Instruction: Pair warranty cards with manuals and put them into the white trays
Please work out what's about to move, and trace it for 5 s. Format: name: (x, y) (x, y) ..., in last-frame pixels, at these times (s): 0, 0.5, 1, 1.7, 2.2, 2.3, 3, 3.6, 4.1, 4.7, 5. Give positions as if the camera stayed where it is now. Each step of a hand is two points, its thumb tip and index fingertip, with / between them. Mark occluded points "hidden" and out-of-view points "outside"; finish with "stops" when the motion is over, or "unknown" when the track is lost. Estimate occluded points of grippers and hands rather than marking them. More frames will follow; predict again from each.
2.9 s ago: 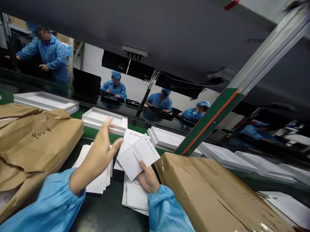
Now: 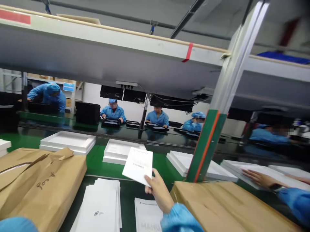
white manual and warranty card pair: (139, 166) (147, 164) (154, 164) stops
white warranty card: (98, 211) (98, 211) (98, 211) (99, 216) (121, 185) (130, 193) (117, 188) (118, 190) (119, 191) stops
white manual booklet: (148, 217) (148, 217) (148, 217) (148, 217) (148, 217) (148, 217) (148, 217) (148, 217) (148, 217) outside outside

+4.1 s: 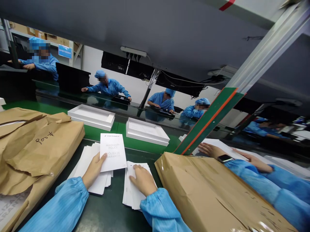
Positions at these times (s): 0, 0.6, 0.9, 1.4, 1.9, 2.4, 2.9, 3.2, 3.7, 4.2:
white warranty card: (113, 152) (113, 153) (113, 153) (114, 153) (114, 153) (114, 153) (122, 164) (116, 160) (108, 153) (113, 148)
white manual booklet: (138, 187) (137, 187) (137, 187) (140, 187) (140, 186) (144, 186) (135, 165) (134, 164) (128, 158) (127, 154)
left hand: (107, 153)/(109, 148) (108, 154)/(110, 149) (108, 154)/(110, 149) (108, 154)/(110, 149) (109, 155)/(111, 150) (109, 155)/(111, 150) (120, 167)/(122, 155) (120, 164)/(119, 152) (115, 159)/(112, 150) (116, 159)/(114, 153)
right hand: (133, 176)/(134, 168) (131, 173)/(135, 167) (132, 173)/(134, 168) (136, 176)/(133, 167) (136, 175)/(130, 164) (140, 172)/(133, 161) (137, 159)/(135, 155) (128, 166)/(121, 158) (137, 158)/(140, 147) (132, 158)/(130, 157)

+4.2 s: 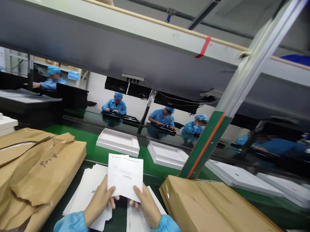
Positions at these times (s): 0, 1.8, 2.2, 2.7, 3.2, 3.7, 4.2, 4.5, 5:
white manual booklet: (129, 178) (144, 166) (144, 159) (145, 144) (139, 146) stops
white warranty card: (91, 191) (91, 191) (91, 191) (91, 191) (91, 191) (99, 195) (98, 172) (105, 167) (109, 175)
white manual booklet: hidden hidden hidden hidden (133, 200) (133, 200) (133, 200) (133, 200) (140, 196)
left hand: (117, 184)/(115, 176) (116, 139)/(115, 134) (118, 146)/(119, 144) (118, 169)/(120, 167) (96, 163)/(98, 160) (106, 183)/(104, 174) (95, 171)/(97, 171) (100, 160)/(101, 160) (102, 171)/(104, 167)
right hand: (134, 183)/(131, 182) (142, 175)/(140, 172) (148, 169)/(148, 168) (148, 145)/(146, 146) (139, 165)/(139, 162) (119, 185)/(120, 175) (134, 177)/(131, 171) (150, 201)/(150, 183) (154, 190)/(153, 190)

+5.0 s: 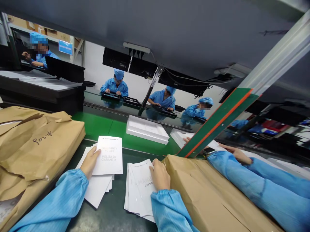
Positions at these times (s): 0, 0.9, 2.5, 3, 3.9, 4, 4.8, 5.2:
white manual booklet: (144, 185) (125, 158) (129, 161) (129, 161) (122, 155) (122, 154) (130, 152) (131, 153)
left hand: (102, 150)/(103, 146) (110, 153)/(110, 149) (112, 156)/(110, 148) (112, 155)/(109, 148) (108, 152)/(106, 144) (108, 152)/(108, 146) (116, 157)/(117, 159) (115, 157)/(117, 159)
right hand: (153, 167)/(152, 167) (141, 150)/(141, 151) unknown

